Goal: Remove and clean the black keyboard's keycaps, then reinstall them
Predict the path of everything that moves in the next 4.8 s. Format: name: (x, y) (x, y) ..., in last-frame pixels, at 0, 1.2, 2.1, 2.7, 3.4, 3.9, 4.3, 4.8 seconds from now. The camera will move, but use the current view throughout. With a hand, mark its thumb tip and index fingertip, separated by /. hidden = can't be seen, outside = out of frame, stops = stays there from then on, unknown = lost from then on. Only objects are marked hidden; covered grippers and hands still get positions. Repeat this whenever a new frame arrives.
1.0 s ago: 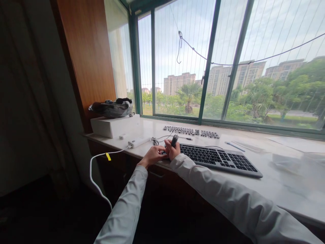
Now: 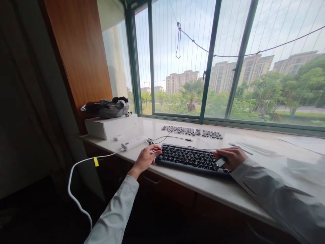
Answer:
dark gray keycap puller: (221, 162) (211, 167) (210, 166) (212, 161) (198, 139) (174, 138) stops
left hand: (162, 151)/(160, 149) (167, 130)/(166, 129) (168, 129)/(167, 128) (172, 117)/(171, 121) (162, 160)/(162, 155) (161, 161)/(161, 157) stops
right hand: (214, 155)/(219, 160) (208, 155)/(214, 160) (208, 154)/(213, 160) (209, 154)/(213, 159) (187, 141)/(196, 151) (165, 136)/(169, 144) stops

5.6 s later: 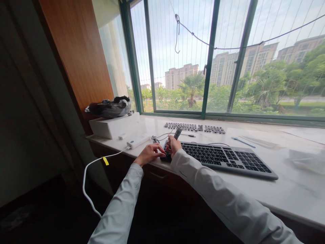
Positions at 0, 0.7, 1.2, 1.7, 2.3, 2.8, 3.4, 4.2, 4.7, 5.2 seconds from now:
dark gray keycap puller: (176, 136) (169, 137) (168, 142) (196, 159) (220, 150) (214, 154) (220, 162) stops
black keycap: hidden (162, 153) (160, 152) (157, 142) (160, 144) (167, 122) hidden hidden hidden hidden
left hand: (166, 155)/(165, 154) (165, 156)/(164, 154) (164, 154)/(163, 155) (159, 142)/(159, 142) (163, 144)/(160, 143) (168, 122)/(167, 122) (168, 125)/(168, 126) unknown
right hand: (168, 135)/(171, 140) (161, 136)/(165, 144) (158, 141)/(164, 150) (192, 150)/(199, 153) (222, 147)/(218, 146) (219, 147)/(219, 151) (220, 146)/(225, 152) (219, 147)/(225, 153) (219, 147)/(225, 153) (221, 145)/(226, 151)

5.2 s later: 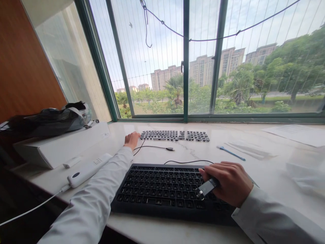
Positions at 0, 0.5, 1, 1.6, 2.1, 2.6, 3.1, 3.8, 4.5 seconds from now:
dark gray keycap puller: (207, 188) (232, 146) (231, 153) (229, 153) (225, 152) stops
white cleaning wipe: (306, 177) (306, 177) (306, 177) (306, 177) (306, 177) (306, 177) (306, 177) (306, 177) (290, 168)
left hand: (139, 137)/(140, 137) (139, 136)/(141, 138) (139, 136)/(142, 137) (142, 137)/(143, 137) (141, 138)/(142, 138) (148, 119)/(148, 121) (200, 135)/(196, 135) (211, 141)/(208, 140) (240, 152)/(236, 148)
right hand: (203, 171)/(211, 178) (229, 149)/(235, 151) (237, 156)/(235, 158) (231, 153)/(233, 153) (226, 154)/(227, 156) (232, 153)/(234, 155) (234, 153)/(236, 154) (251, 151)/(251, 151) (283, 157)/(292, 157)

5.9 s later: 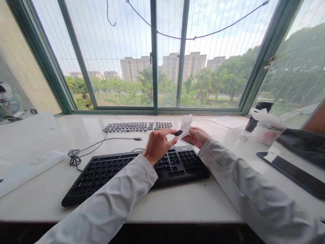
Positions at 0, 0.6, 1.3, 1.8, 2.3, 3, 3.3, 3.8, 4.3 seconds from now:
white cleaning wipe: (186, 126) (177, 133) (179, 142) (181, 142) (183, 136) (170, 143) (165, 147) (154, 154) (188, 149)
black keycap: (178, 133) (176, 134) (174, 137) (175, 137) (67, 151) (74, 171) (74, 172) (77, 174) (78, 173)
left hand: (178, 138)/(179, 133) (175, 140)/(179, 135) (175, 141)/(180, 134) (176, 140)/(177, 133) (68, 157)/(69, 153) (67, 177)/(73, 173) (70, 178)/(76, 172) (72, 179)/(78, 173) (73, 178)/(76, 174)
right hand: (183, 130)/(181, 129) (177, 135)/(173, 137) (179, 132)/(175, 141) (179, 132)/(176, 140) (183, 131)/(182, 131) (88, 166)/(90, 164) (99, 168)/(97, 164) (156, 156)/(154, 153) (192, 153)/(188, 149)

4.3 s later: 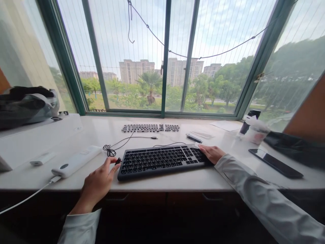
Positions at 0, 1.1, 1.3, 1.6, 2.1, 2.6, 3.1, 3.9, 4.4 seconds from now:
white cleaning wipe: (197, 146) (196, 155) (190, 147) (198, 161) (194, 145) (206, 158) (188, 162) (121, 169) (186, 155)
black keycap: (118, 161) (117, 161) (117, 161) (117, 162) (117, 161) (117, 162) (117, 162) (112, 160) (113, 160)
right hand: (201, 149)/(196, 147) (202, 160)/(193, 154) (193, 151)/(189, 146) (207, 166)/(196, 158) (197, 150)/(193, 144) (212, 162)/(204, 155) (192, 170)/(187, 159) (116, 181)/(126, 162) (189, 160)/(186, 156)

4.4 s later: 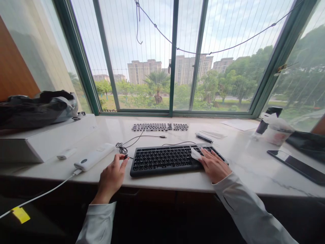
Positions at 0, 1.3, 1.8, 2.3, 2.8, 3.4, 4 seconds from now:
white cleaning wipe: (196, 155) (192, 151) (151, 154) (142, 157) (139, 158) (147, 166) (215, 160)
right hand: (200, 160)/(196, 155) (178, 158)/(175, 153) (141, 169)/(132, 165) (142, 157)/(138, 155) (130, 173)/(127, 173) (146, 180)/(136, 174) (220, 164)/(214, 158)

